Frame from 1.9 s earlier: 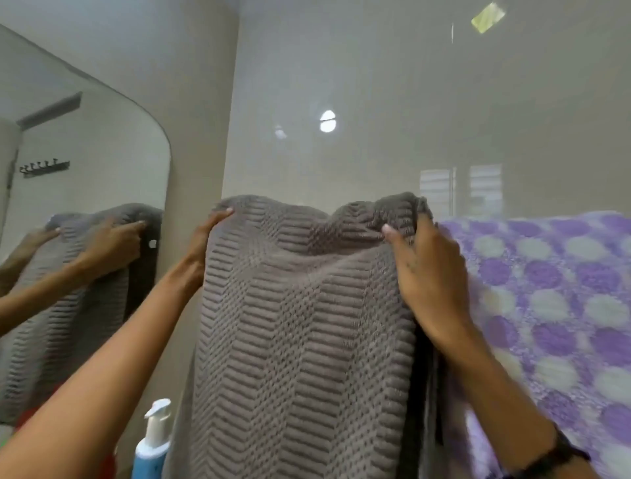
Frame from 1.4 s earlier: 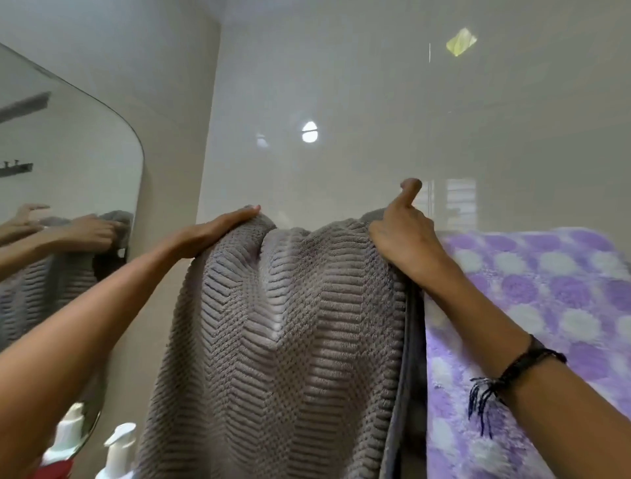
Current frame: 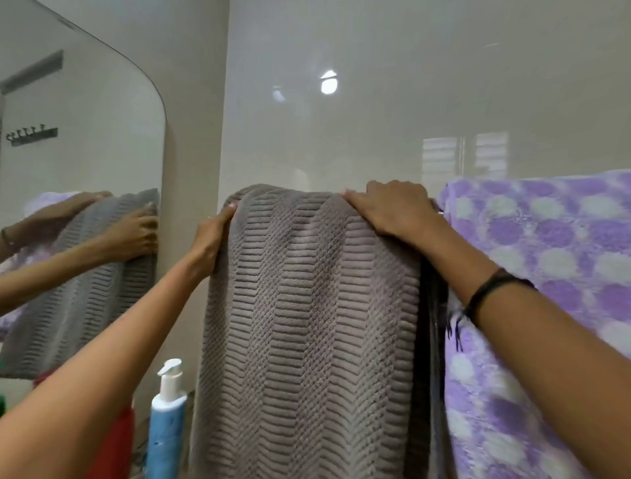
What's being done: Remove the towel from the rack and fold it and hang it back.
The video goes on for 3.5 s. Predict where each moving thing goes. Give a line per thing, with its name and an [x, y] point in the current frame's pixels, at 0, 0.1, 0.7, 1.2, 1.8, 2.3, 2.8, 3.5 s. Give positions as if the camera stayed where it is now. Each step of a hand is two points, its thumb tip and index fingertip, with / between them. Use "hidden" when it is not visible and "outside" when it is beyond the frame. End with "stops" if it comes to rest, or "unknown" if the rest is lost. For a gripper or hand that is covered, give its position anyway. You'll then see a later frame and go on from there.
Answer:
gray ribbed towel: [315, 336] [309, 336] [319, 322] [316, 334] [315, 320] [318, 322] [329, 322] [329, 322]
purple polka-dot towel: [542, 296] [542, 296] [542, 296] [542, 296] [542, 296] [542, 296] [542, 296] [629, 390]
left hand: [239, 203]/[245, 218] [235, 203]/[221, 210] [322, 189]/[311, 200] [306, 188]/[296, 213] [303, 194]/[290, 205] [311, 190]/[306, 188] [366, 255]/[363, 216] [541, 239]/[530, 213]
right hand: [345, 189]/[368, 198] [350, 202]/[374, 198] [327, 185]/[350, 208] [345, 188]/[349, 197] [336, 180]/[364, 210] [326, 202]/[350, 193] [401, 244]/[394, 220] [568, 225]/outside

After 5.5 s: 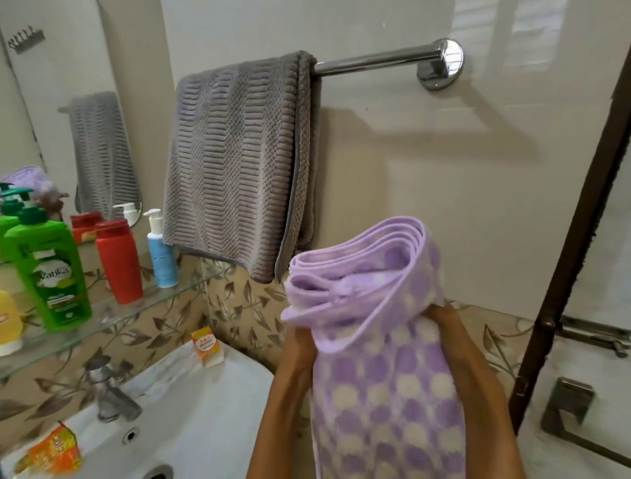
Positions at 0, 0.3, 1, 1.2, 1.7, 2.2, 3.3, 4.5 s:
purple polka-dot towel: hidden [383, 367] [403, 397] [406, 397] [406, 405] [387, 418] [409, 423] [317, 137]

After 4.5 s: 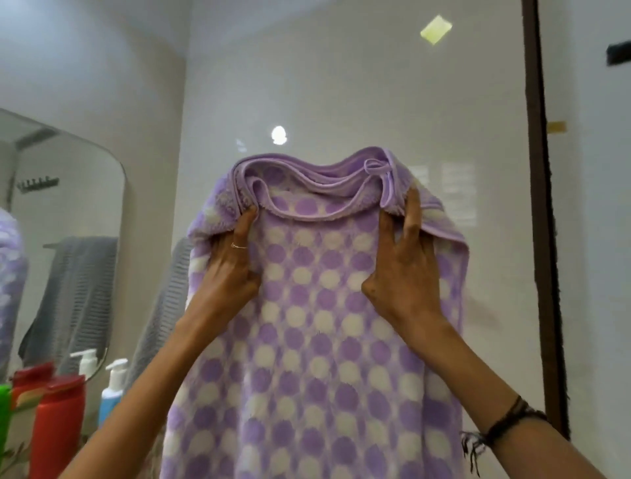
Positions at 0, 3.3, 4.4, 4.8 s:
purple polka-dot towel: [317, 326] [304, 334] [267, 354] [263, 347]
left hand: [246, 274]/[245, 209] [272, 226]/[267, 233] [214, 266]/[228, 275] [216, 255]/[230, 259]
right hand: [378, 276]/[385, 204] [305, 217]/[318, 235] [330, 311]/[354, 284] [319, 300]/[342, 267]

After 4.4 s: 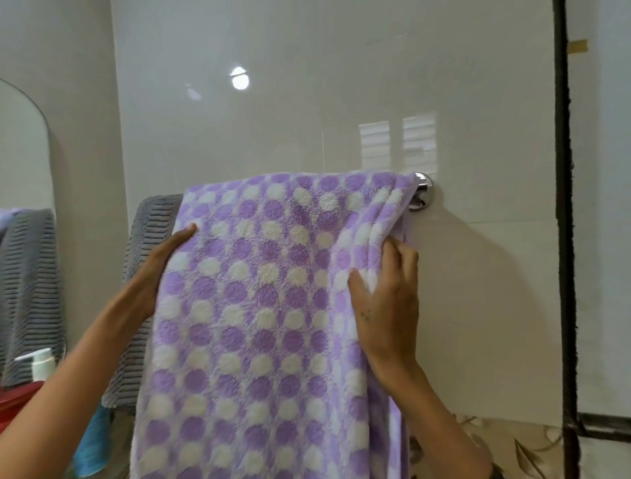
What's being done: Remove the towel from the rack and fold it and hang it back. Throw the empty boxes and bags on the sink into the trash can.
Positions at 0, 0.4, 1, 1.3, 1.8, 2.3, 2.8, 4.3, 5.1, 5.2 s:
purple polka-dot towel: [276, 326] [270, 318] [295, 290] [294, 292] [300, 284] [310, 293] [314, 298] [274, 314] stops
left hand: [196, 232]/[216, 242] [197, 217]/[213, 222] [228, 159]/[232, 175] [220, 160]/[227, 168] [240, 181]/[227, 195] [230, 168]/[225, 182] [246, 190]/[253, 174] outside outside outside
right hand: [353, 269]/[377, 237] [340, 258]/[362, 217] [374, 139]/[388, 164] [350, 136]/[379, 111] [291, 175]/[322, 188] [301, 171]/[316, 176] [285, 176]/[313, 185] outside outside outside

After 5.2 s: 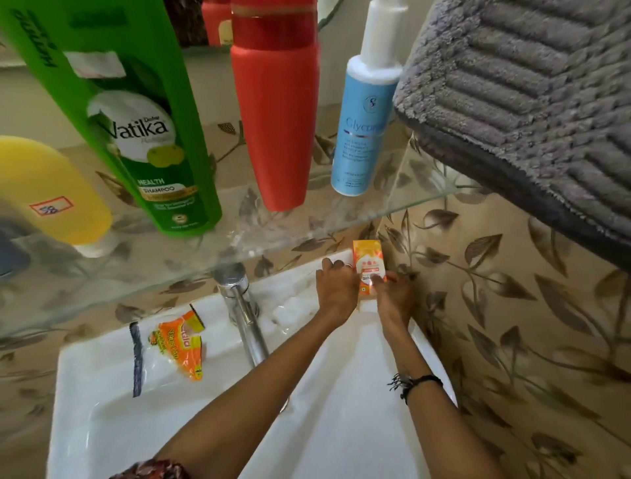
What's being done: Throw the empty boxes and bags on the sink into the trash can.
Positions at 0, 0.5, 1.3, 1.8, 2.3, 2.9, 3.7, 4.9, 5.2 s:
small orange box: [369, 269] [347, 374] outside outside stops
clear plastic case: [294, 310] [294, 310] [294, 310] [294, 310] [294, 310] [294, 310] [333, 308] outside outside
left hand: [354, 270]/[348, 271] [331, 451]/[321, 421] outside outside outside [231, 409]/[236, 410] [273, 357]/[279, 335] outside outside
right hand: [374, 274]/[375, 275] [360, 442]/[374, 438] outside outside outside [253, 378]/[243, 382] [316, 341]/[317, 352] outside outside

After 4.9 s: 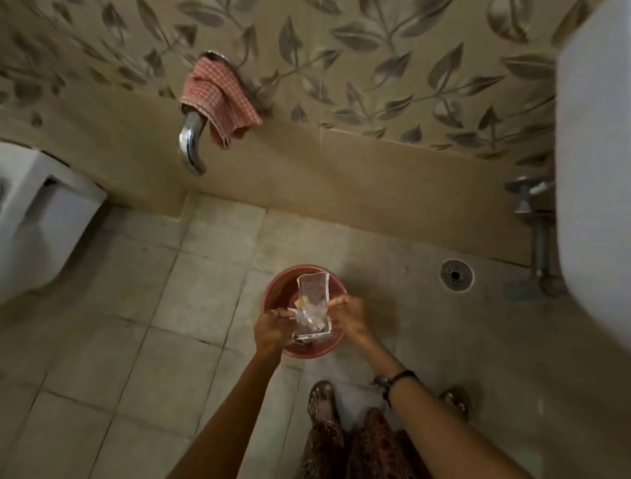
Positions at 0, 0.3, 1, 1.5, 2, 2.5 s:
orange and clear scrub pad wrapper: outside outside outside outside [454, 224] [308, 316]
left hand: [295, 323]/[295, 319] [297, 314]/[306, 313] outside outside [385, 213]/[402, 196] [287, 326]/[280, 315]
right hand: [326, 313]/[327, 310] [323, 308]/[316, 308] outside outside [491, 246]/[509, 221] [323, 315]/[329, 303]

